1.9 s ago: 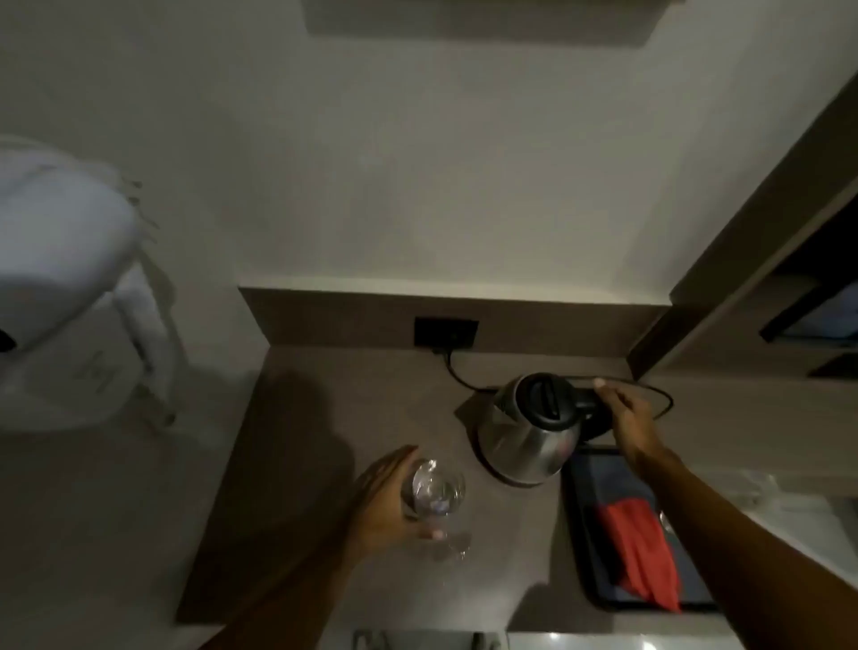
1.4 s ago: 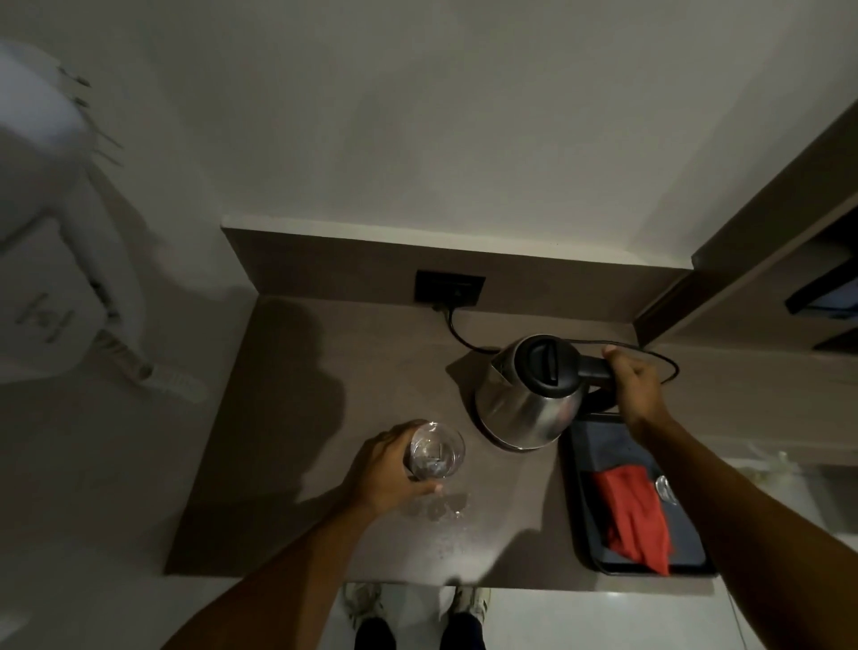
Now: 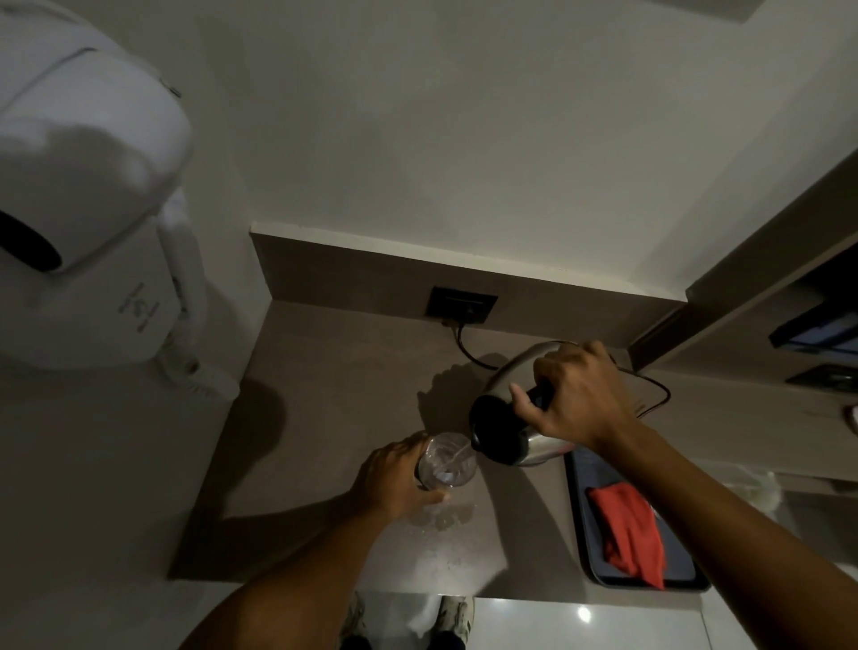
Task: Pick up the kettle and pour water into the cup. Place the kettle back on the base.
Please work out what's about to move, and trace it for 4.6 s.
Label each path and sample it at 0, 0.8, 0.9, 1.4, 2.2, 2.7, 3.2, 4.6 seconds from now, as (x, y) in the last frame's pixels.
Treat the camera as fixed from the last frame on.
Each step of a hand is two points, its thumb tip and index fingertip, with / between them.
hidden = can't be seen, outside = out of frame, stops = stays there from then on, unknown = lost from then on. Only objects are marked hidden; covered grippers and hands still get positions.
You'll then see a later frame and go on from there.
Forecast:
stainless steel electric kettle: (527, 409) (539, 412) (538, 411) (540, 410) (542, 413) (539, 413) (536, 418) (548, 404)
right hand: (516, 380)/(553, 395) (518, 366)/(564, 386) (517, 364)/(564, 384) (506, 367)/(555, 384) (492, 367)/(542, 383) (492, 374)/(539, 390) (562, 364)/(575, 392) (639, 371)/(607, 389)

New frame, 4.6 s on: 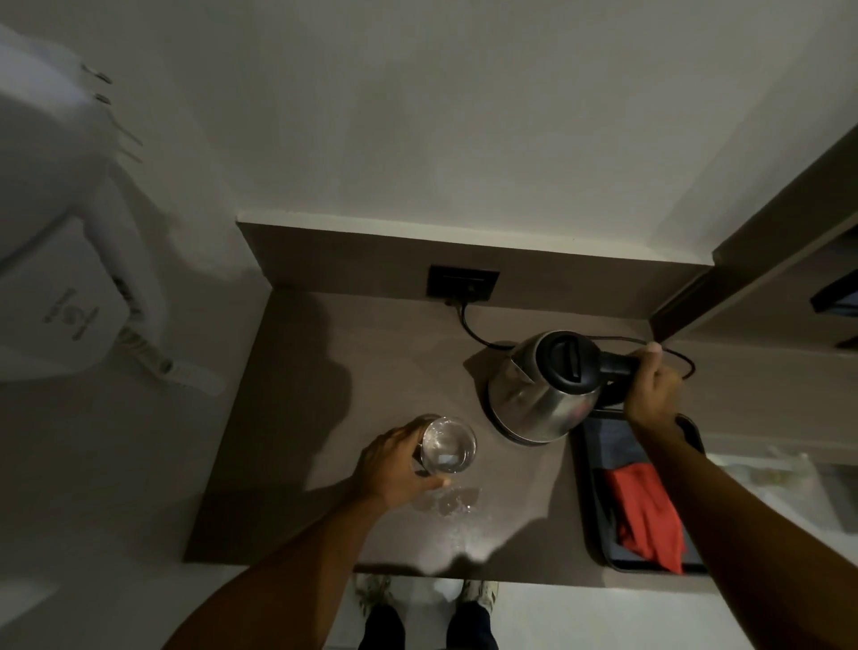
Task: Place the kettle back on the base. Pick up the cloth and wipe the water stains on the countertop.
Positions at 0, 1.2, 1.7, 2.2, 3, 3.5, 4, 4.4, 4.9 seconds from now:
red cloth: (648, 513) (512, 490) (484, 494) (398, 538) (495, 530) (444, 538) (384, 498) (499, 504) (451, 521)
left hand: (455, 483)/(435, 419) (363, 472)/(348, 435) (354, 494)/(343, 442) (354, 492)/(343, 440) (347, 485)/(344, 440) (347, 488)/(344, 443) (332, 483)/(343, 441) (337, 487)/(343, 444) (346, 486)/(344, 442)
right hand: (651, 347)/(617, 367) (504, 544)/(521, 486) (465, 529)/(489, 482) (419, 596)/(401, 522) (513, 604)/(490, 521) (430, 605)/(441, 524) (365, 541)/(374, 485) (499, 561)/(501, 495) (417, 578)/(446, 509)

